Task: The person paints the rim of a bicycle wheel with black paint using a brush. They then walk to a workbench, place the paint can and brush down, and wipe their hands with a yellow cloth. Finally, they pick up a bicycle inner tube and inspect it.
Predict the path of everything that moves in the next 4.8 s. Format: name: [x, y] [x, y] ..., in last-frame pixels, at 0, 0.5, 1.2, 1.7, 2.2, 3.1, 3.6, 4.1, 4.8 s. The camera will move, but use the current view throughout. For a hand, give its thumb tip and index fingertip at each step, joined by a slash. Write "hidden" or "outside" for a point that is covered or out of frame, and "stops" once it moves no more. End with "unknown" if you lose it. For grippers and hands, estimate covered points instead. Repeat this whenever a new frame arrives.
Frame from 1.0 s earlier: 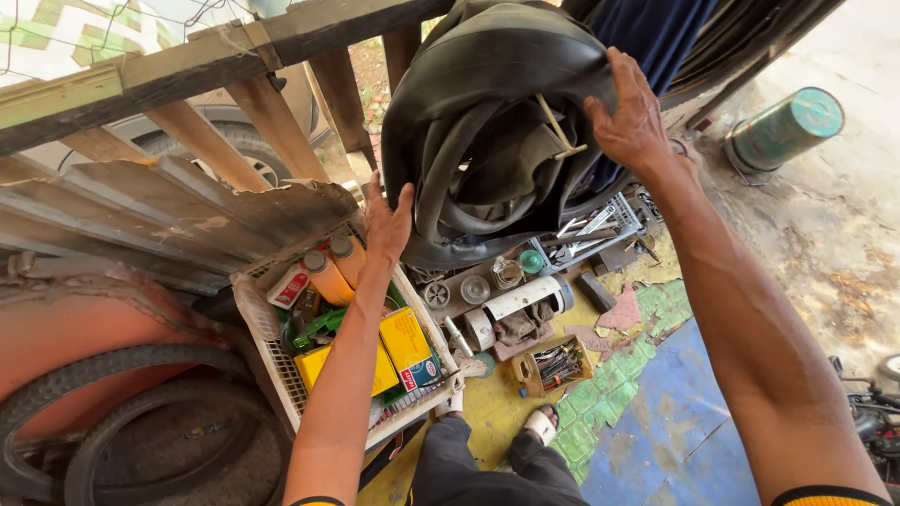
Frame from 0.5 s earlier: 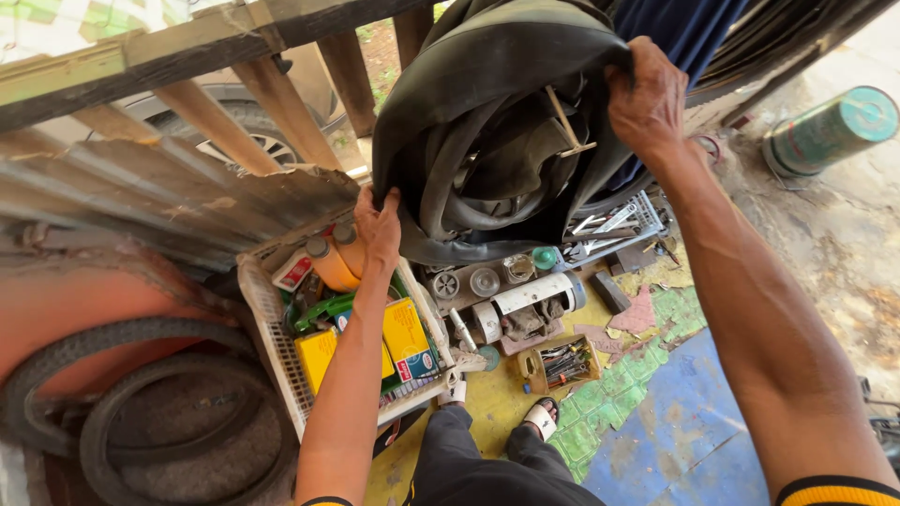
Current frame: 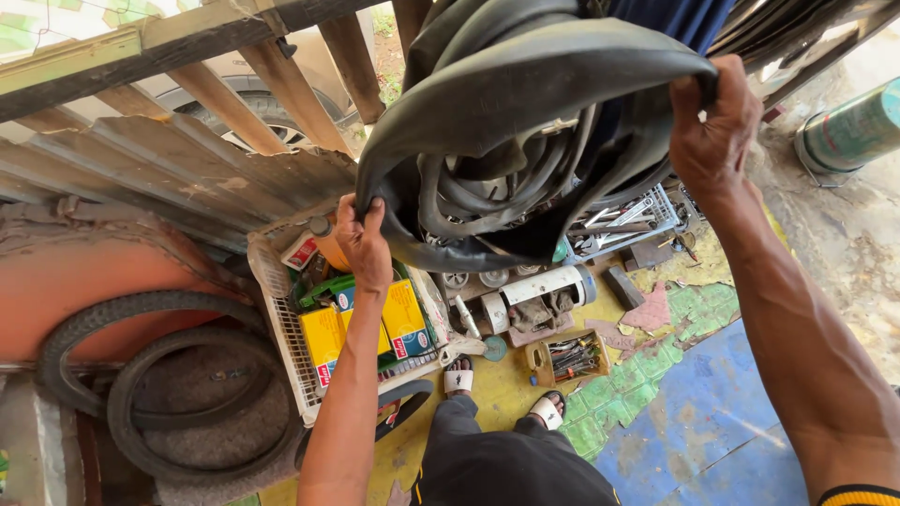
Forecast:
black rubber inner tube: [523, 91] [629, 122] [660, 244] [673, 282] [657, 278] [630, 291] [622, 317] [620, 311] [613, 314]
left hand: [377, 200]/[377, 202] [418, 215]/[415, 217] [583, 241]/[593, 245] [649, 246]/[640, 259] [650, 202]/[647, 209] [644, 270]/[630, 247] [625, 280]/[617, 269] [634, 280]/[627, 270] [624, 278]/[616, 269]
right hand: [677, 77]/[694, 96] [819, 143]/[840, 162] [746, 234]/[744, 225] [721, 271]/[734, 272] [688, 314]/[710, 277] [638, 314]/[644, 311] [672, 299]/[652, 306] [645, 318]/[647, 314] [649, 313]/[646, 317]

